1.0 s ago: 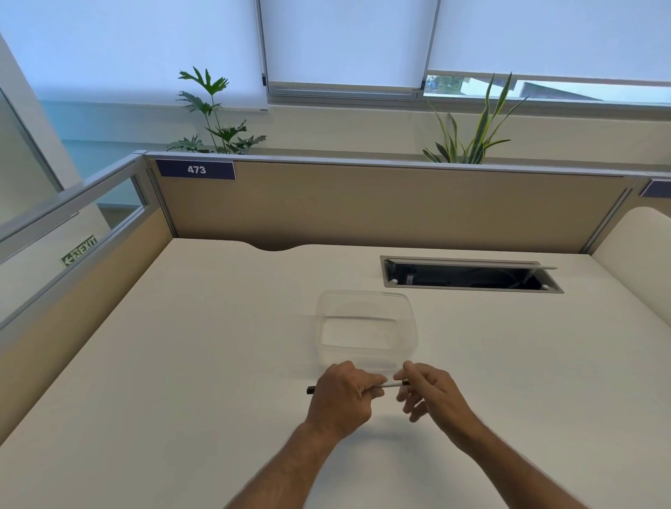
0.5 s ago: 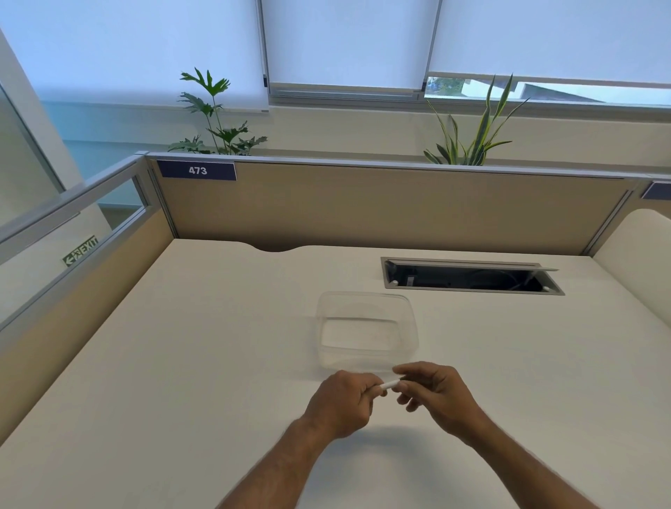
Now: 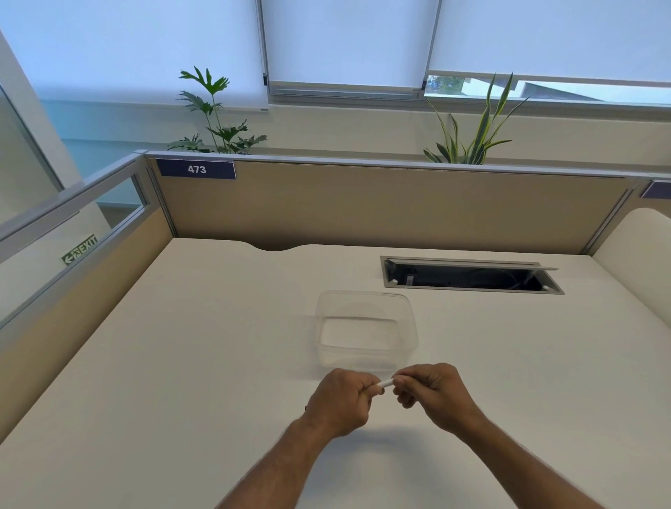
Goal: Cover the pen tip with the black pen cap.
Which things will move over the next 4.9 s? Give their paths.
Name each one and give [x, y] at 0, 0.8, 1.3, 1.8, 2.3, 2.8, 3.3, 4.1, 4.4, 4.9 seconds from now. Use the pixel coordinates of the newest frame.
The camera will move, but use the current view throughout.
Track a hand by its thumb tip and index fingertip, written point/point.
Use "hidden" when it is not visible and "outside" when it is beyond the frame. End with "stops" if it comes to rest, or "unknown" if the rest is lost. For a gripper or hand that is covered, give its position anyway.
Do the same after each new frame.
white pen with black cap: [375, 387] [361, 386] [363, 388] [361, 383] [362, 386] [377, 393] [362, 382] [381, 393] [372, 387] [359, 376]
left hand: [376, 383]/[375, 397] [387, 385]/[391, 376] [383, 383]/[381, 389] [387, 382]/[391, 374] [383, 379]/[383, 384] [382, 385]/[387, 398] [386, 381]/[392, 376] [381, 384]/[386, 401] [386, 379]/[387, 389] [388, 380]/[386, 373]
right hand: [398, 379]/[392, 385] [404, 364]/[407, 413] [408, 373]/[411, 392] [405, 365]/[423, 397] [407, 369]/[409, 390] [408, 375]/[417, 393] [404, 364]/[422, 397] [410, 376]/[416, 391] [411, 365]/[423, 390] [404, 361]/[416, 392]

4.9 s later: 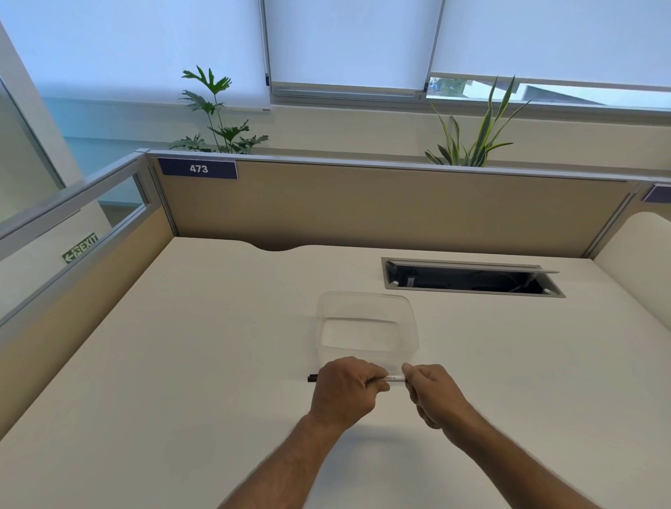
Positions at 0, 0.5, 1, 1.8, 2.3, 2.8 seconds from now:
white pen with black cap: [360, 378] [386, 370] [429, 378] [420, 388] [393, 367] [400, 427]
left hand: [388, 382]/[386, 375] [400, 372]/[390, 368] [368, 424]/[340, 378] [369, 433]/[339, 380] [368, 433]/[339, 385] [368, 433]/[338, 391]
right hand: [405, 363]/[417, 394] [392, 361]/[386, 361] [438, 324]/[430, 369] [428, 339]/[430, 376] [390, 375]/[383, 368] [411, 443]/[394, 452]

